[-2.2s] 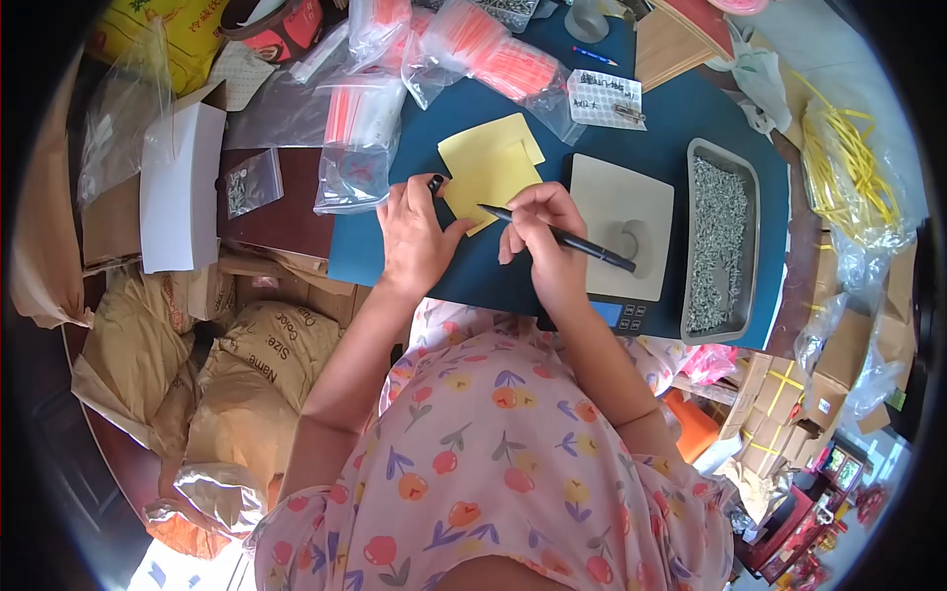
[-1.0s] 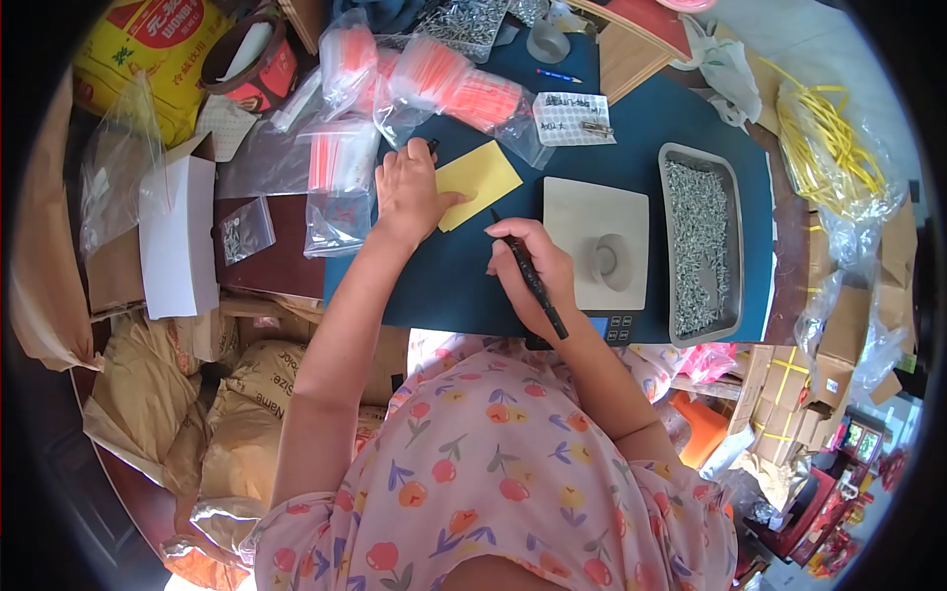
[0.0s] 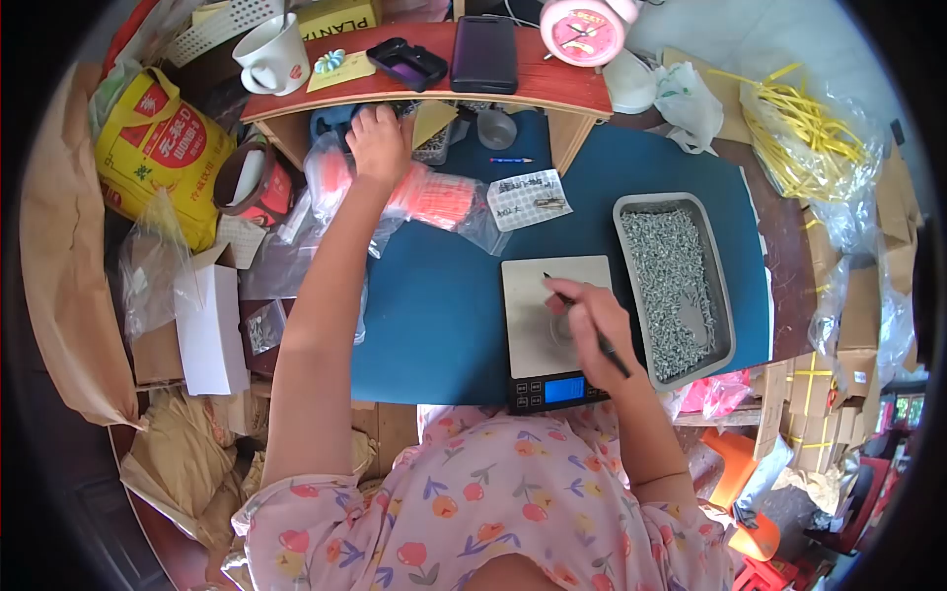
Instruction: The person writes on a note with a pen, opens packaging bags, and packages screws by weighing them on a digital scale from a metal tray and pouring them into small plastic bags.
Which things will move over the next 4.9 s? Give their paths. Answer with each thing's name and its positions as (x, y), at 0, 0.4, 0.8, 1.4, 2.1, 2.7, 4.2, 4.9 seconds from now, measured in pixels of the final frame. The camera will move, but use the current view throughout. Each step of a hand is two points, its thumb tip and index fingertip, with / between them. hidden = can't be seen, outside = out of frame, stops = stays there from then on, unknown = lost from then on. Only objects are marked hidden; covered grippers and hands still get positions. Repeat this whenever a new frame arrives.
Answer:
black pen: (589, 325) (612, 287) (608, 306) hidden hidden hidden hidden hidden
black pen cap: (443, 263) (504, 269) (534, 306) hidden hidden hidden hidden hidden
clear outer packaging bag: (360, 303) (360, 303) (360, 303) (360, 303) (353, 294) (363, 355) (482, 409) (501, 411)
stack of small red-striped zip bags: (336, 268) (336, 268) (336, 268) (336, 268) (336, 251) (361, 347) (483, 413) (499, 409)
left hand: (409, 120)/(388, 118) (504, 282)/(505, 261) (537, 322)/(536, 297) (500, 250)/(495, 237) (363, 255)/(345, 228) (356, 355)/(348, 348) (459, 419)/(463, 416) (478, 444)/(460, 441)
right hand: (569, 308)/(562, 284) (603, 269)/(591, 274) (584, 274)/(553, 275) (558, 269)/(553, 225) (678, 370)/(671, 359) (571, 405)/(561, 379) (503, 398)/(499, 394) (524, 390)/(514, 386)

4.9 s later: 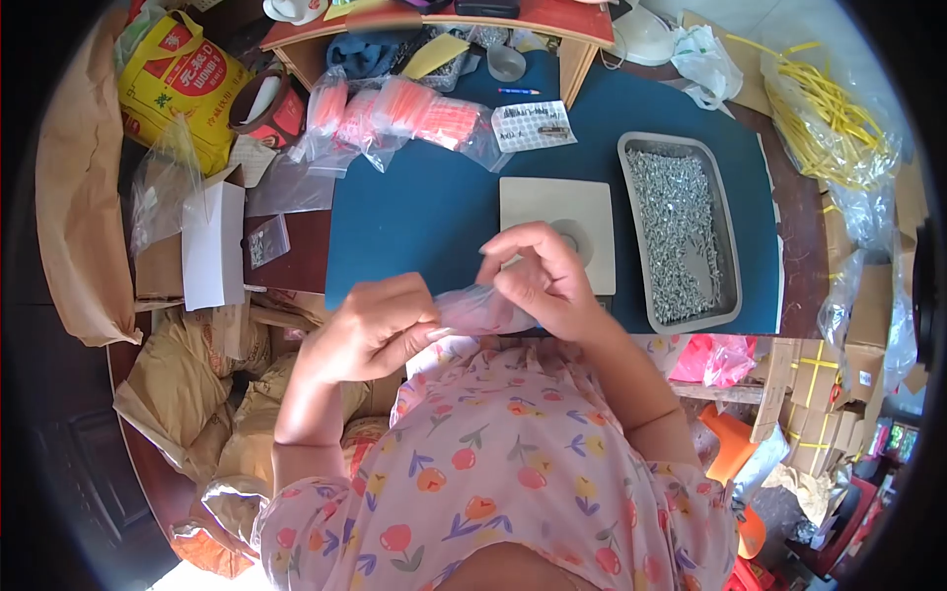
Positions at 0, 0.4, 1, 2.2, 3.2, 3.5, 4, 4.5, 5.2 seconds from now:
clear outer packaging bag: (479, 310) (469, 301) (464, 202) (495, 212) (524, 262) (530, 265) (636, 264) (661, 292) (705, 393)
stack of small red-striped zip bags: (479, 313) (461, 324) (494, 204) (498, 209) (522, 263) (503, 269) (401, 220) (399, 225) (407, 207)
left hand: (445, 328)/(427, 325) (385, 237)/(405, 267) (357, 96)/(362, 133) (414, 213)/(432, 190) (504, 261)/(525, 236) (505, 288)/(517, 251) (407, 229)/(404, 205) (398, 286)/(363, 195) (423, 229)/(419, 197)
right hand: (498, 271)/(488, 267) (600, 183)/(570, 236) (549, 203)/(485, 213) (560, 185)/(536, 166) (589, 200)/(561, 219) (556, 240)/(538, 241) (719, 231)/(703, 234) (738, 263)/(727, 265) (727, 378)/(721, 363)

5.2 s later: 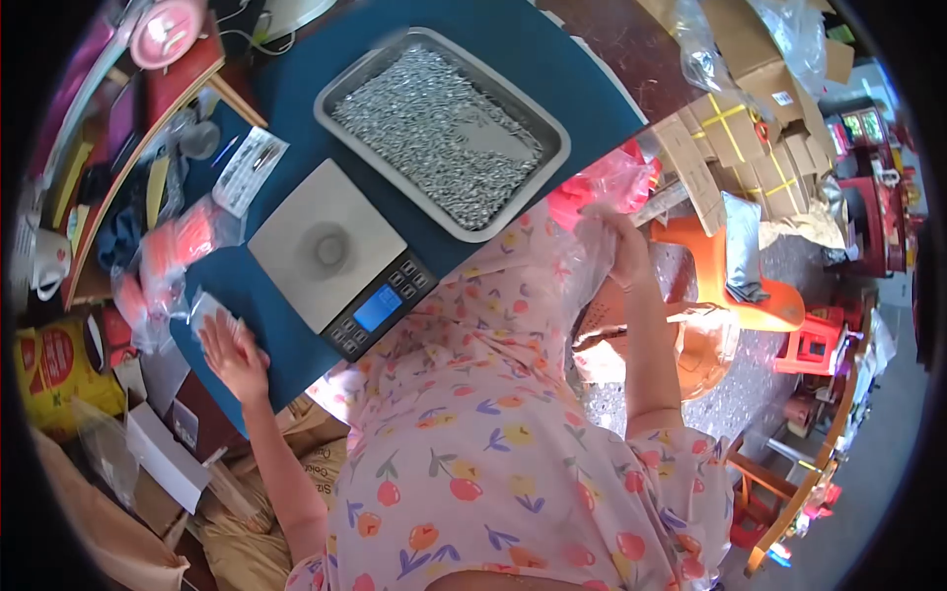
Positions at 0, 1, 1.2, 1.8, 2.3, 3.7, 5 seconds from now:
stack of small red-striped zip bags: (219, 325) (214, 311) (214, 308) (213, 321) (209, 352) (208, 350) (202, 361)
left hand: (241, 330)/(219, 311) (240, 325)/(218, 310) (240, 324)/(217, 311) (250, 330)/(219, 311) (241, 363)/(225, 337) (255, 354)/(250, 334) (287, 335)/(280, 327)
right hand: (607, 217)/(588, 207) (576, 158)/(579, 148) (575, 160)/(578, 152) (605, 155)/(608, 142) (598, 199)/(595, 178) (418, 110)/(429, 116) (277, 253)/(308, 243)

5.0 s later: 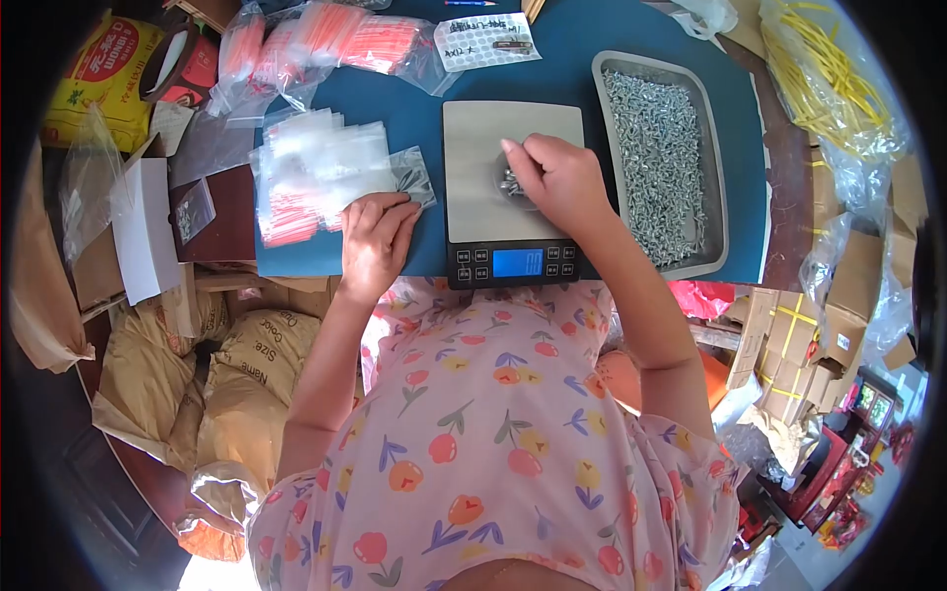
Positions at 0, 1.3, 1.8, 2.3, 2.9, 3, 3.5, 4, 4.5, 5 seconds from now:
small clear zip bag: (410, 177) (390, 174) (409, 179) (518, 217) (445, 174) (439, 199) (425, 194) (483, 208) (439, 194) (488, 276)
left hand: (411, 216)/(414, 206) (362, 192)/(376, 173) (380, 195)/(385, 187) (531, 202)/(517, 189) (444, 194)/(437, 194) (426, 204)/(421, 202) (413, 205)/(414, 199) (465, 235)/(473, 226) (400, 215)/(408, 207) (440, 273)/(432, 269)
right hand: (505, 150)/(534, 167) (623, 158)/(614, 150) (534, 172)/(521, 152) (535, 172)/(535, 191) (542, 172)/(535, 157) (555, 159)/(548, 145) (559, 197)/(573, 147) (523, 223)/(501, 173) (537, 212)/(556, 153) (545, 285)/(554, 282)

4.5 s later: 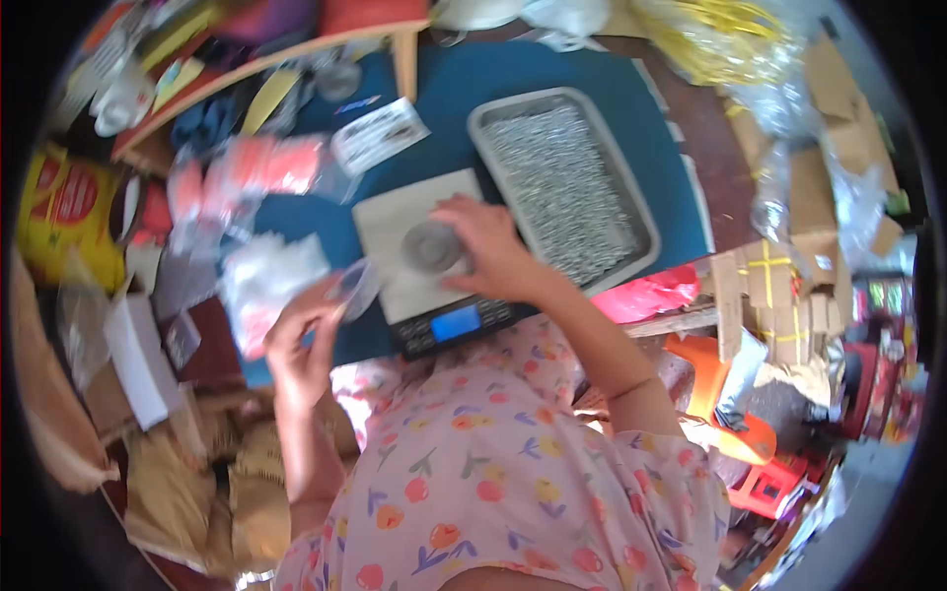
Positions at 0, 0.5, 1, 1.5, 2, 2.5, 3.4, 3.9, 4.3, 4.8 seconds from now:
small clear zip bag: (355, 288) (395, 343) (399, 350) (364, 411) (338, 395) (358, 381) (360, 380) (337, 362) (332, 363) (328, 362)
handful of silver screws: hidden hidden hidden hidden (343, 406) (365, 394) (375, 395) hidden hidden hidden
empty brown paper sack: hidden hidden hidden hidden (238, 383) (238, 383) (238, 383) (238, 383) (236, 382) (210, 399)
left hand: (332, 313)/(334, 305) (366, 350)/(357, 348) (404, 367)/(396, 360) (345, 429)/(337, 424) (202, 397)/(172, 373) (85, 432)/(64, 457) (329, 397)/(314, 392) (303, 378)/(288, 362) (280, 346)/(271, 340) (252, 372)/(250, 370)
right hand: (448, 276)/(443, 222) (436, 338)/(442, 333) (400, 367)/(420, 355) (369, 402)/(391, 396) (347, 389)/(343, 388) (366, 373)/(363, 374) (350, 363)/(360, 372) (330, 356)/(342, 363) (325, 355)/(336, 360) (321, 353)/(336, 357)

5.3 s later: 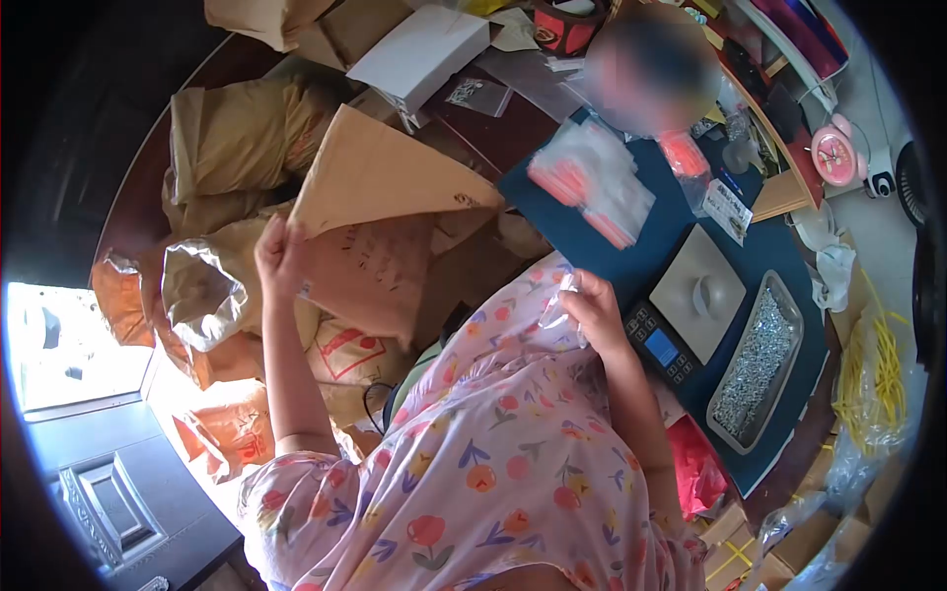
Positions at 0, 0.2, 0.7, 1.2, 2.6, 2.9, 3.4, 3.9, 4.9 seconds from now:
small clear zip bag: (564, 300) (542, 288) (481, 284) (411, 281) hidden hidden hidden hidden hidden
empty brown paper sack: (377, 222) (343, 266) (336, 245) (338, 264) (383, 253) (380, 251) (373, 230) (370, 256) (420, 292)
left hand: (297, 221)/(290, 243) (240, 240)/(252, 241) (254, 152)/(238, 144) (343, 210)/(362, 226) (322, 248)/(341, 239) (302, 234)/(320, 225) (264, 225)/(274, 207) (261, 198)/(274, 189) (407, 210)/(405, 219)
right hand: (559, 293)/(560, 293) (528, 289)/(539, 255) (441, 289)/(441, 283) (378, 239)/(380, 249) (377, 251)/(388, 196) (451, 173)/(445, 92) (476, 153)/(459, 153) (463, 236)/(472, 203) (510, 238)/(492, 248)

